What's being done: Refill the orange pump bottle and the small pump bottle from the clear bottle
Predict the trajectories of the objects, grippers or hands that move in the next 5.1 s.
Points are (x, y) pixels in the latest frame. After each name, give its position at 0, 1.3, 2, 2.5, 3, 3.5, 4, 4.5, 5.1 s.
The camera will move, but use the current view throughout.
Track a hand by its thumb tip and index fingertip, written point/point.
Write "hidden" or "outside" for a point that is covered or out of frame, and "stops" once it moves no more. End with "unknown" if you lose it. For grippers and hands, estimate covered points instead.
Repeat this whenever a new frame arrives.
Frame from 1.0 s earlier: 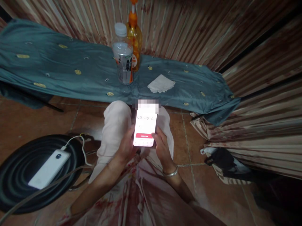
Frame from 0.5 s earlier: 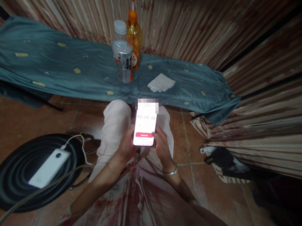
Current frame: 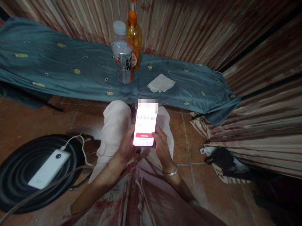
smartphone: (146, 123) (177, 109) (207, 95) (209, 91) (210, 90) stops
white bottle cap: (119, 27) (119, 27) (119, 27) (119, 27) (119, 27) (119, 27) (119, 27) (116, 26) (113, 31)
right hand: (151, 131)/(145, 126) (174, 120)/(179, 114) (203, 100)/(212, 101) (203, 95)/(215, 96) unknown

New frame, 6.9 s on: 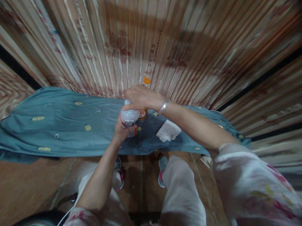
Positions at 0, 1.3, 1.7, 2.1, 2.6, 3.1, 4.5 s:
white bottle cap: (128, 102) (127, 103) (128, 102) (128, 103) (139, 98) (139, 137) hidden
orange bottle: (143, 113) (143, 113) (143, 113) (143, 113) (143, 113) (143, 113) (147, 102)
orange pump head: (147, 82) (147, 82) (147, 82) (147, 82) (147, 82) (147, 82) (151, 87)
right hand: (124, 108)/(126, 99) (127, 105)/(124, 100) (126, 105)/(125, 100) (126, 107)/(126, 100) (139, 103)/(136, 97) (138, 140)/(138, 137) (142, 102)/(148, 94)

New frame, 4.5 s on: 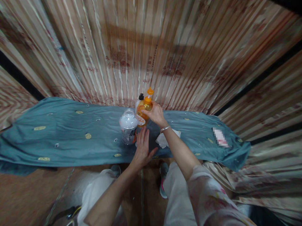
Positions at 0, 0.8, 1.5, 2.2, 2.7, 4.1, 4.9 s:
orange bottle: (145, 111) (175, 143) (167, 148) (165, 147) (163, 145) (159, 144) (158, 144)
orange pump head: (150, 95) (183, 129) (178, 130) (175, 130) (172, 128) (167, 127) (167, 127)
right hand: (142, 110)/(147, 102) (167, 136)/(171, 131) (167, 137)/(170, 134) (164, 137)/(167, 130) (162, 136)/(166, 128) (157, 134)/(163, 126) (158, 132)/(162, 128)

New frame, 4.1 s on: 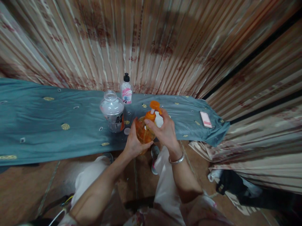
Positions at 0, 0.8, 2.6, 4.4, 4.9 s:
clear plastic bottle: (114, 112) (114, 112) (114, 112) (115, 108) (168, 121)
orange bottle: (146, 130) (146, 130) (144, 131) (69, 151) (127, 121)
orange pump head: (153, 110) (154, 109) (139, 101) (142, 103) (142, 103)
left hand: (153, 141)/(137, 117) (152, 142)/(137, 117) (149, 142)/(134, 118) (98, 155)/(54, 140) unknown
right hand: (145, 120)/(152, 110) (145, 118)/(150, 113) (141, 100)/(139, 100) (105, 120)/(118, 111) (156, 130)/(158, 122)

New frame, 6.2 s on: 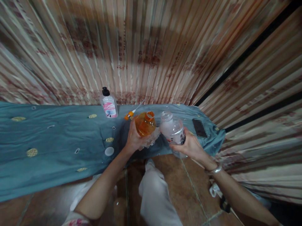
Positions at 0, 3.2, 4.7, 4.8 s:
clear plastic bottle: (174, 133) hidden (161, 165) (162, 165)
left hand: (152, 134)/(138, 117) (147, 143)/(140, 126) (144, 153)/(149, 142) (144, 153)/(150, 143)

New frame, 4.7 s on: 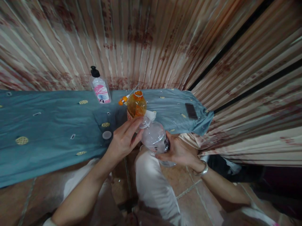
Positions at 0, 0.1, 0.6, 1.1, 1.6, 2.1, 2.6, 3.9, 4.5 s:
clear plastic bottle: (157, 141) (157, 141) (160, 135) (165, 114) (170, 106) (171, 104) (173, 102) (174, 102) (173, 105)
orange bottle: (137, 107) (137, 107) (137, 107) (138, 107) (143, 107) (144, 107) (145, 107) stops
left hand: (141, 130)/(145, 121) (141, 130)/(146, 121) (143, 131)/(138, 110) (146, 119)/(126, 98) (145, 117)/(132, 100) (147, 119)/(134, 99) (148, 117)/(135, 99) stops
right hand: (156, 156)/(156, 136) (155, 156)/(156, 136) (158, 152)/(161, 134) (163, 126)/(167, 112) (171, 118)/(173, 102) (174, 115)/(176, 100) (177, 112)/(180, 92) (177, 114)/(180, 97) (173, 117)/(177, 101)

